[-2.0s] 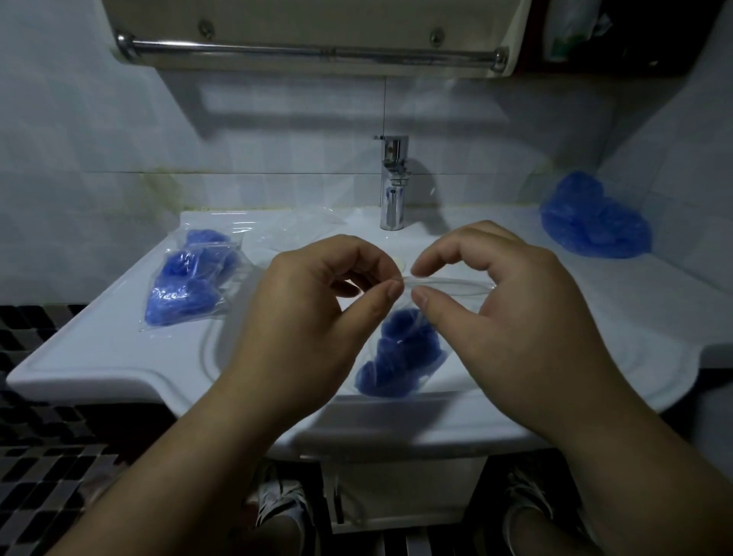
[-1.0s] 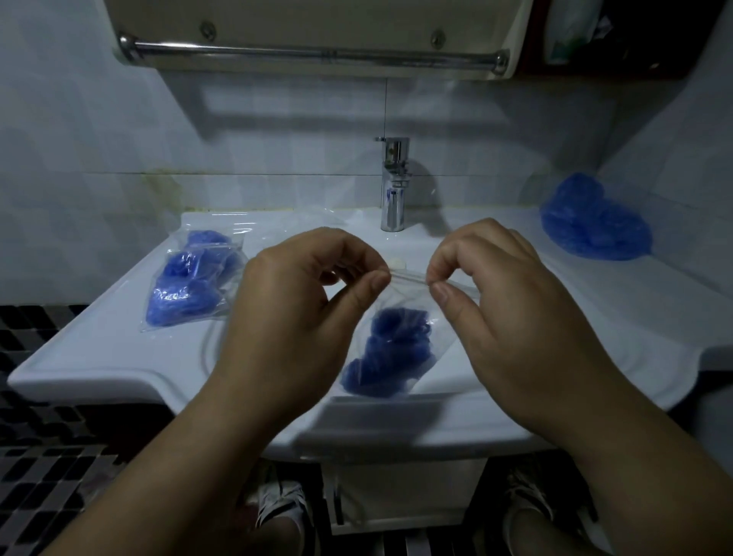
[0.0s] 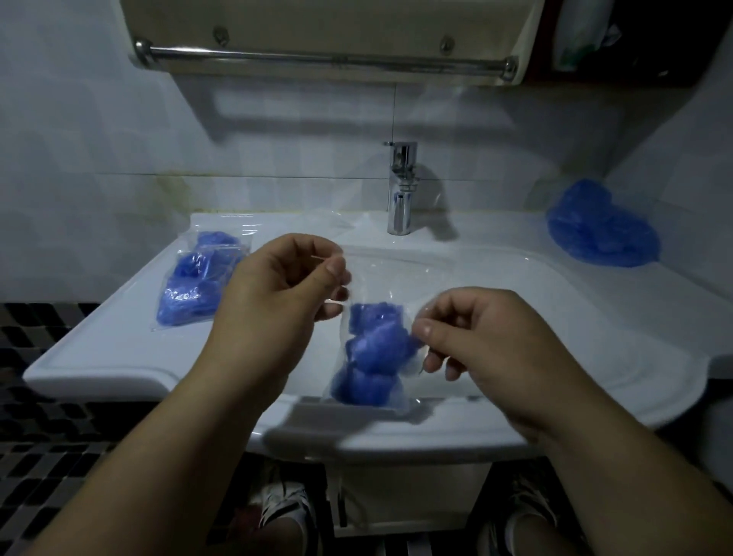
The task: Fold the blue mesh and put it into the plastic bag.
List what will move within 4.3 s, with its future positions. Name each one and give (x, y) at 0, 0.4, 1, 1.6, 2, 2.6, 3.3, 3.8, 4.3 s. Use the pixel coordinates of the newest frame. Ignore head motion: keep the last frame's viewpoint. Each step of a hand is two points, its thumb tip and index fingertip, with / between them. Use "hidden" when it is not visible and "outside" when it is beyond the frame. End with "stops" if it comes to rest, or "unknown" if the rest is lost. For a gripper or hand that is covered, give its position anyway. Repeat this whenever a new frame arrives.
clear zip bag filled with blue mesh: (376, 344) (292, 312) (203, 281) (186, 283) stops
blue plastic mesh cover: (605, 233) (605, 233) (605, 233) (605, 233) (604, 233) (574, 229) (515, 314) (490, 356) (480, 361)
left hand: (341, 260)/(348, 250) (293, 322)/(261, 275) (185, 287)/(171, 281) (501, 274)/(494, 229) (510, 256)/(511, 228) (527, 281)/(488, 215) (372, 277)/(392, 291) (455, 302)/(469, 328) (423, 311)/(452, 276)
right hand: (415, 327)/(411, 332) (351, 291)/(347, 292) (355, 299)/(349, 286) (557, 254)/(571, 268) (593, 254)/(604, 255) (603, 231)/(627, 223) (587, 294)/(552, 309) (553, 357)/(569, 345) (569, 360)/(517, 321)

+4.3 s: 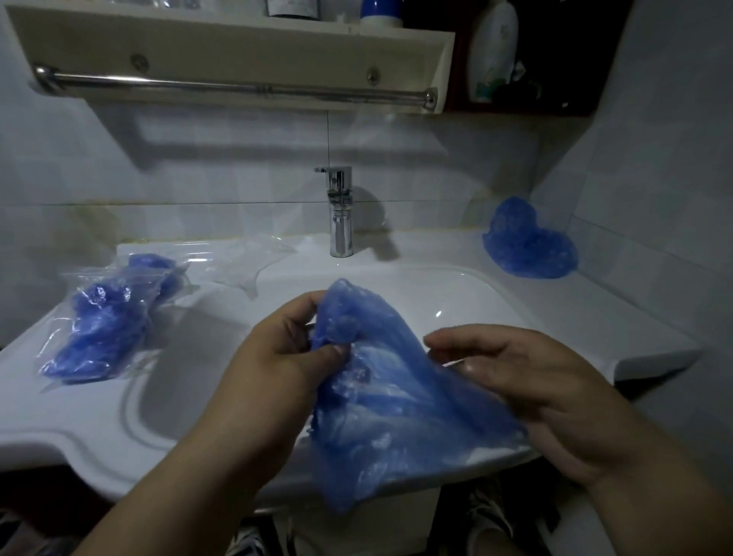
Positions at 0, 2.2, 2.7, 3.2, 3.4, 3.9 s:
blue plastic mesh cover: (389, 395) (367, 435) (401, 346) (386, 405) (410, 393) (422, 459)
right hand: (463, 392)/(429, 349) (371, 402)/(357, 396) (439, 370)/(448, 341) (428, 398)/(454, 382) (456, 380)/(476, 381) (482, 459)/(443, 423)

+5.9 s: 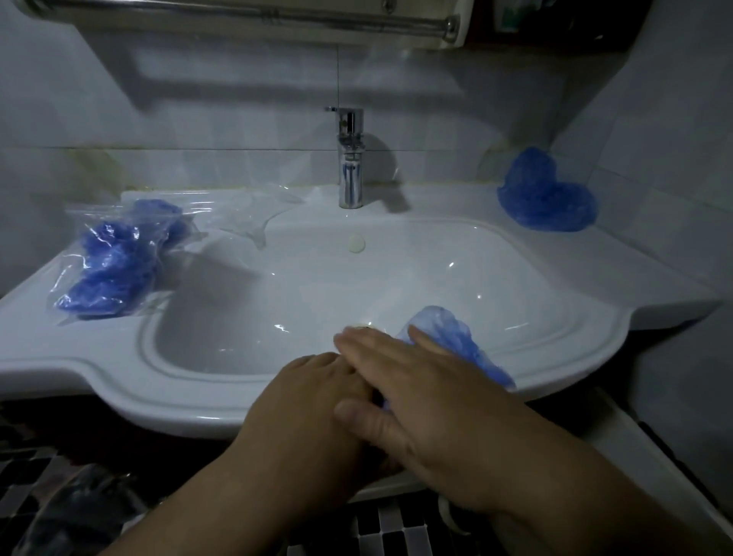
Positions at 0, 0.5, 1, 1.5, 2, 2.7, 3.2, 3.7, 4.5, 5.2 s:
blue plastic mesh cover: (441, 342) (405, 382) (410, 376) (419, 367) (381, 372) (396, 373) (387, 378) (415, 383) (387, 379) (415, 375)
left hand: (399, 429)/(390, 376) (429, 430)/(404, 344) (417, 421)/(415, 356) (398, 391)/(381, 365) (329, 359)/(320, 343) (423, 440)/(401, 359) (385, 432)/(359, 353) (406, 425)/(396, 405) (349, 366)/(352, 380) (423, 445)/(431, 339)
right hand: (335, 394)/(323, 329) (414, 371)/(414, 357) (451, 411)/(419, 363) (455, 382)/(444, 378) (449, 332)/(434, 331) (397, 357)/(382, 324) (426, 407)/(412, 324) (428, 416)/(408, 329) (415, 349)/(412, 358) (416, 350)/(410, 361)

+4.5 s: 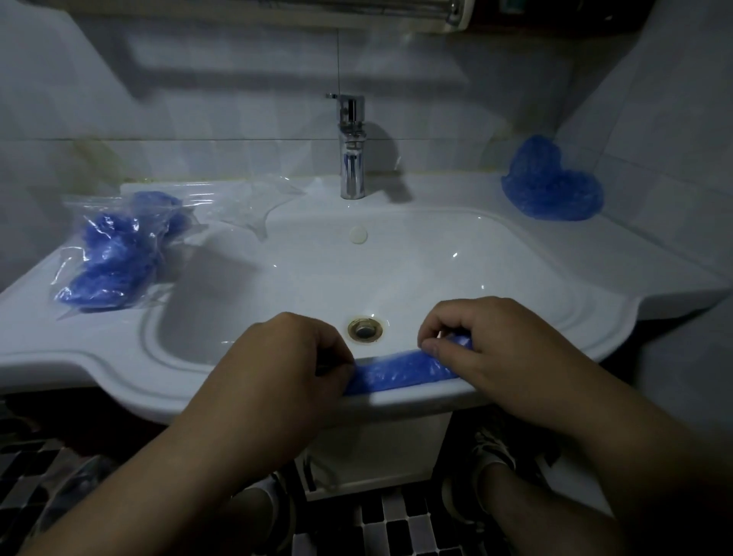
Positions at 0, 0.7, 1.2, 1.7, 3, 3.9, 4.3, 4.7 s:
blue plastic mesh cover: (392, 370) (420, 366) (393, 370) (409, 366) (398, 398) (392, 361) (393, 353) (400, 369)
left hand: (353, 357)/(356, 371) (430, 436)/(437, 330) (386, 476)/(384, 323) (387, 415)/(407, 369) (406, 386)/(405, 375) (398, 375)/(407, 378) (392, 380)/(398, 400) (393, 378)/(399, 366)
right hand: (419, 339)/(416, 349) (421, 341)/(415, 352) (425, 423)/(400, 328) (438, 376)/(406, 322) (399, 446)/(433, 410) (400, 389)/(410, 382) (407, 392)/(409, 399) (401, 386)/(408, 376)

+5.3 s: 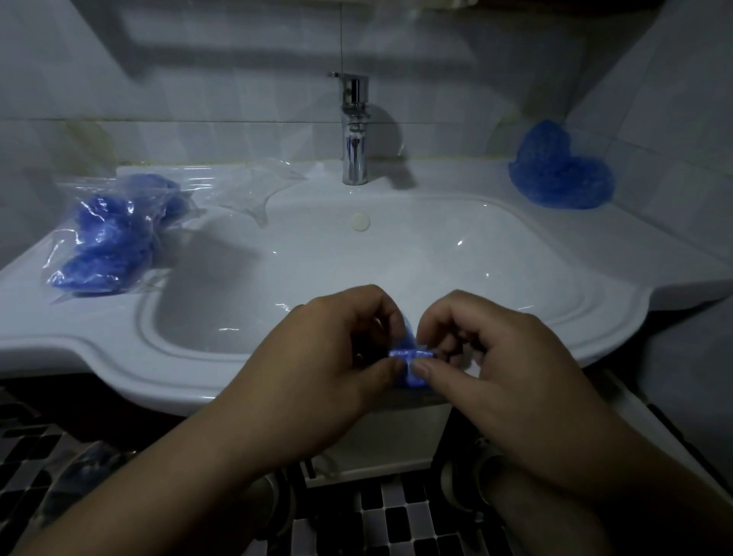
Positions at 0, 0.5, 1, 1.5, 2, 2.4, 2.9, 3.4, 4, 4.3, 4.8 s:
blue plastic mesh cover: (410, 362) (399, 354) (400, 350) (402, 359) (394, 356) (400, 362) (385, 359) (382, 296) (391, 222) (409, 226) (430, 224)
clear zip bag: (245, 187) (245, 187) (245, 187) (245, 187) (245, 187) (245, 187) (245, 187) (245, 187) (245, 187) (257, 177) (354, 232)
left hand: (413, 363)/(407, 348) (409, 379)/(408, 354) (400, 333)/(388, 357) (412, 373)/(404, 378) (399, 339)/(381, 344) (398, 354)/(378, 374) (404, 380)/(389, 350) (386, 304)/(376, 312) (313, 190)/(298, 189) (276, 213)/(270, 197) (320, 265)/(317, 223)
right hand: (409, 366)/(422, 359) (414, 376)/(397, 369) (395, 352)/(396, 347) (410, 376)/(391, 376) (395, 360)/(390, 357) (402, 363)/(388, 352) (394, 341)/(387, 341) (381, 303)/(374, 290) (393, 217)/(387, 216) (415, 225)/(403, 224) (430, 227)/(415, 221)

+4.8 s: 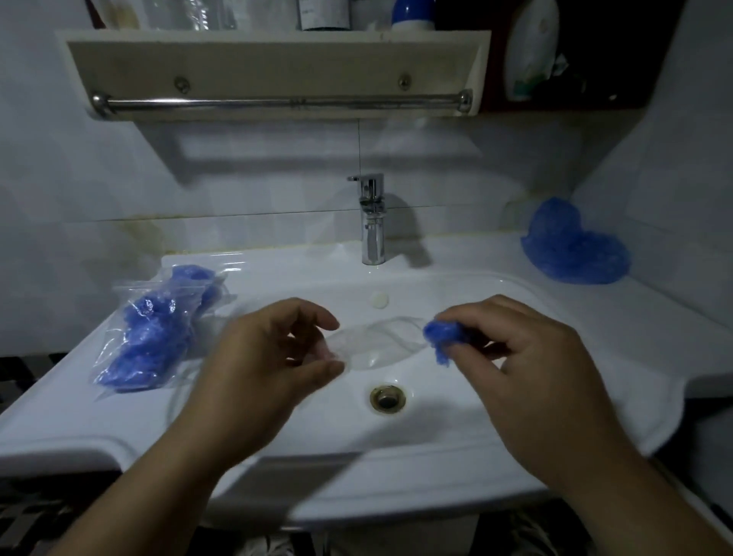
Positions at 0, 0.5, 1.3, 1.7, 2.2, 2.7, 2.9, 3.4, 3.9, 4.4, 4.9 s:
blue plastic mesh cover: (443, 337) (398, 384) hidden hidden (366, 434) hidden hidden hidden hidden hidden hidden
clear zip bag: (372, 343) (375, 386) (353, 407) (366, 436) (365, 412) (179, 371) (157, 387) (91, 402) stops
blue plastic mesh cover: (572, 248) (572, 248) (572, 248) (572, 248) (572, 248) (572, 248) (572, 248) (572, 248) (572, 248) (565, 241) (622, 228)
left hand: (342, 368)/(338, 332) (344, 399)/(386, 364) (392, 420)/(393, 408) (421, 443)/(421, 395) (374, 416)/(379, 402) (171, 372)/(178, 373) (143, 403)/(134, 421) (270, 385)/(237, 318) (473, 310)/(453, 247) (467, 288)/(455, 232) (481, 291)/(453, 263)
right hand: (443, 339)/(429, 335) (402, 390)/(411, 390) (405, 460)/(321, 402) (377, 441)/(350, 423) (378, 418)/(334, 434) (369, 379)/(350, 356) (351, 379)/(331, 358) (375, 388)/(360, 365) (567, 282)/(573, 280) (575, 244)/(567, 243) (653, 211)/(659, 202)

